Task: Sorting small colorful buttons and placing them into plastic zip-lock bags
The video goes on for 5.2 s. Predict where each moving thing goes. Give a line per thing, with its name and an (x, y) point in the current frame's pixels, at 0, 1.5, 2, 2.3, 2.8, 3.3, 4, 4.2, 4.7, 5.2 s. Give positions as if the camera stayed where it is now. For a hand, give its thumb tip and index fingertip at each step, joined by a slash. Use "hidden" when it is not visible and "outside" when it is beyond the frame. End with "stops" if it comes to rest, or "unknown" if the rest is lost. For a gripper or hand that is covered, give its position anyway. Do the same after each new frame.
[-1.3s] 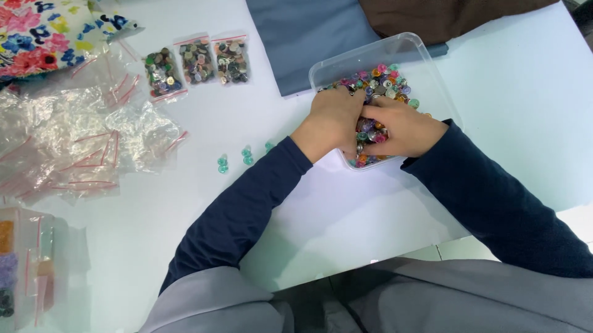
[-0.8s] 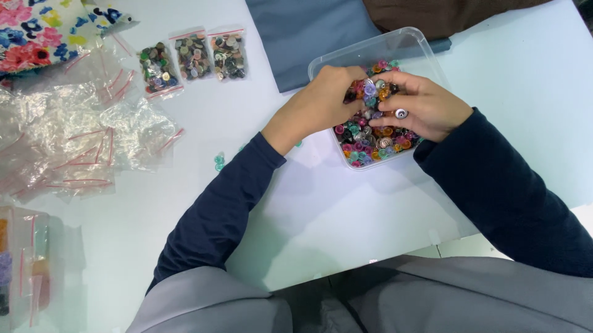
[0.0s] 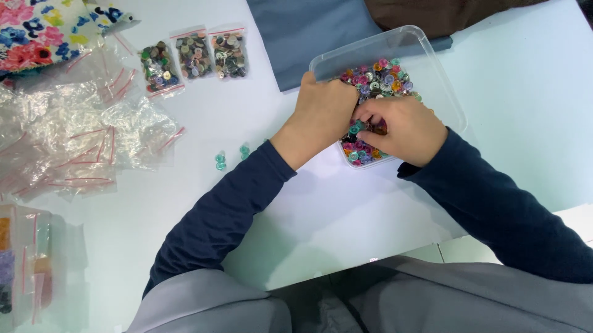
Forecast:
clear zip-lock bag with red seal: hidden (158, 133) (158, 133) (158, 133) (176, 126) (170, 132) (179, 158) (178, 157) (170, 157) (164, 163)
small cluster of teal buttons: (221, 161) (180, 177) (167, 181) (160, 186) (160, 186) (160, 186) (160, 186) (160, 186) (160, 186) (176, 180)
translucent teal button: (357, 127) (211, 158) (205, 165) hidden hidden hidden hidden hidden hidden hidden
left hand: (335, 108)/(340, 114) (196, 175)/(191, 167) (195, 179)/(189, 162) (171, 172)/(166, 151) (165, 162)/(161, 151) (148, 141)/(122, 109) (161, 139)/(179, 143) (167, 139)/(178, 141) (169, 145)/(169, 133) (121, 135)/(189, 144)
right hand: (362, 137)/(360, 118) (213, 162)/(210, 157) (206, 169)/(207, 160) (186, 136)/(179, 123) (194, 124)/(196, 125) (185, 115)/(183, 121) (187, 143)/(188, 146) (187, 137)/(182, 138) (184, 139)/(180, 140) (174, 133)/(174, 138)

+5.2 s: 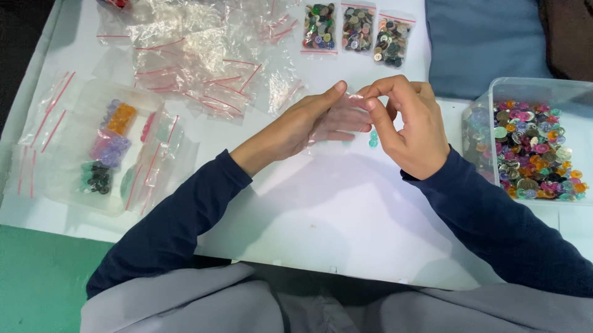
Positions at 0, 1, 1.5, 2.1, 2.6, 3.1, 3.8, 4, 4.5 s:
clear zip-lock bag with red seal: (335, 120) (297, 98) (302, 103) (331, 125) (319, 109) (317, 112) (330, 120) (321, 114) (338, 133)
small cluster of teal buttons: (321, 139) (319, 139) (319, 136) (352, 101) (316, 138) (311, 140) hidden hidden hidden
small cluster of teal buttons: (348, 139) (348, 139) (348, 139) (348, 139) (348, 139) (363, 109) hidden hidden hidden
small cluster of teal buttons: (373, 138) (373, 138) (373, 138) (373, 138) (373, 138) (373, 138) (373, 138) (371, 146) (378, 115)
left hand: (344, 81)/(367, 112) (279, 56)/(307, 71) (294, 59)/(318, 75) (339, 92)/(363, 109) (315, 69)/(341, 83) (317, 71)/(343, 88) (330, 84)/(353, 97) (319, 77)/(344, 89) (349, 104)/(366, 121)
right hand: (373, 97)/(371, 101) (328, 143)/(325, 136) (322, 137)/(316, 133) (362, 104)/(350, 94) (362, 111)/(354, 100) (362, 114)/(356, 103) (379, 125)/(375, 110) (370, 149)/(360, 144) (376, 120)/(370, 112)

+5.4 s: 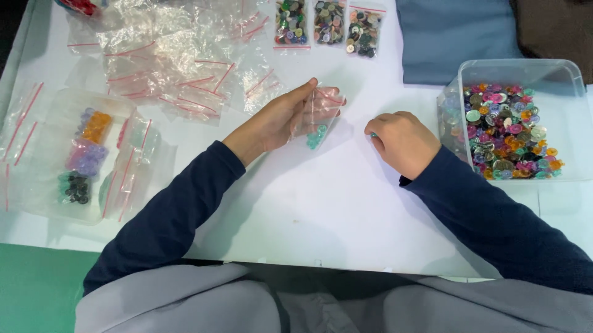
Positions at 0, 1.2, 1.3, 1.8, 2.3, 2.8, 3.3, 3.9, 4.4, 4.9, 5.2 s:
clear zip-lock bag with red seal: (318, 117) (337, 121) (338, 123) (343, 125) (341, 112) (345, 113) (342, 114) (344, 113) (338, 121) (340, 117) (343, 120)
small cluster of teal buttons: hidden (392, 131) (386, 104) hidden hidden hidden hidden hidden hidden hidden hidden
left hand: (314, 79)/(339, 95) (341, 84)/(329, 133) (343, 88)/(363, 112) (342, 91)/(360, 120) (322, 79)/(357, 82) (348, 131)/(341, 131) (346, 128)/(336, 133) (344, 140)/(336, 138) (341, 143)/(339, 141) (338, 141)/(334, 136) (340, 140)/(333, 139)
right hand: (374, 138)/(370, 135) (389, 133)/(388, 126) (386, 110)/(386, 96) (374, 101)/(370, 90) (346, 137)/(346, 125) (352, 133)/(351, 131) (353, 135)/(353, 136) (351, 132)/(345, 132) (352, 138)/(347, 135) (353, 134)/(349, 132) (356, 134)/(352, 132)

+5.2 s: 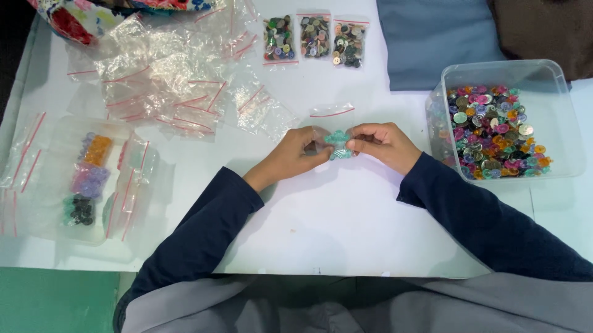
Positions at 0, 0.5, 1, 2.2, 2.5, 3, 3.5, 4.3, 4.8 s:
clear zip-lock bag with red seal: (335, 130) (332, 124) (333, 130) (334, 128) (338, 124) (338, 129) (349, 126) (346, 123) (351, 130)
left hand: (333, 151)/(326, 149) (331, 145)/(321, 147) (335, 152)/(328, 146) (340, 157)/(332, 139) (337, 151)/(335, 132) (336, 151)/(333, 133) (338, 148)/(336, 130) stops
right hand: (348, 143)/(344, 142) (341, 156)/(343, 139) (341, 153)/(342, 143) (347, 147)/(346, 144) (349, 144)/(347, 142) (343, 149)/(341, 143) (349, 144)/(346, 141) (346, 144)/(343, 141) (346, 152)/(345, 146)

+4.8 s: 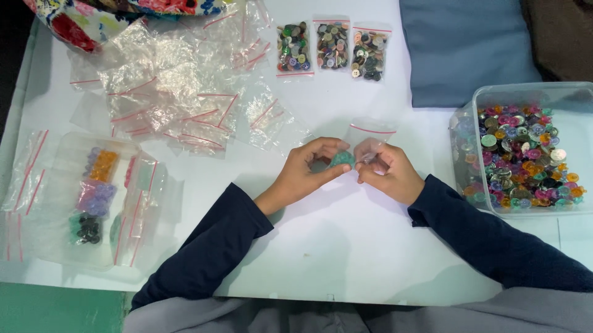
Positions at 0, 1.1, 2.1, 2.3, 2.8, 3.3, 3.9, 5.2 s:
left hand: (350, 169)/(346, 144) (340, 154)/(340, 150) (349, 172)/(345, 156) (345, 170)/(336, 165) (342, 158)/(338, 150) (339, 157)/(337, 150) (346, 172)/(343, 150) (347, 167)/(342, 150)
right hand: (356, 170)/(355, 163) (360, 163)/(360, 149) (354, 165)/(352, 156) (353, 164)/(351, 156) (355, 162)/(351, 155) (355, 161)/(352, 155) (356, 163)/(352, 156) (359, 163)/(357, 153)

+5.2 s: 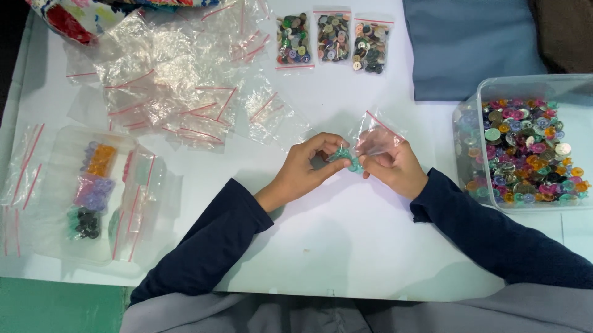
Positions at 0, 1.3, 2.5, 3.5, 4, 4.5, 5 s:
clear zip-lock bag with red seal: (368, 144) (344, 170) (347, 169) (331, 160) (261, 175) (55, 221) (88, 227)
left hand: (348, 163)/(343, 146) (335, 151)/(338, 149) (339, 145)/(336, 148) (333, 175)/(316, 137) (251, 203)/(236, 193) (54, 237)/(8, 237) (71, 246)/(53, 240)
right hand: (360, 159)/(358, 149) (357, 161)/(347, 164) (364, 141)/(348, 157) (340, 179)/(337, 168) (282, 183)/(269, 169) (87, 212)/(82, 205) (97, 200)/(94, 201)

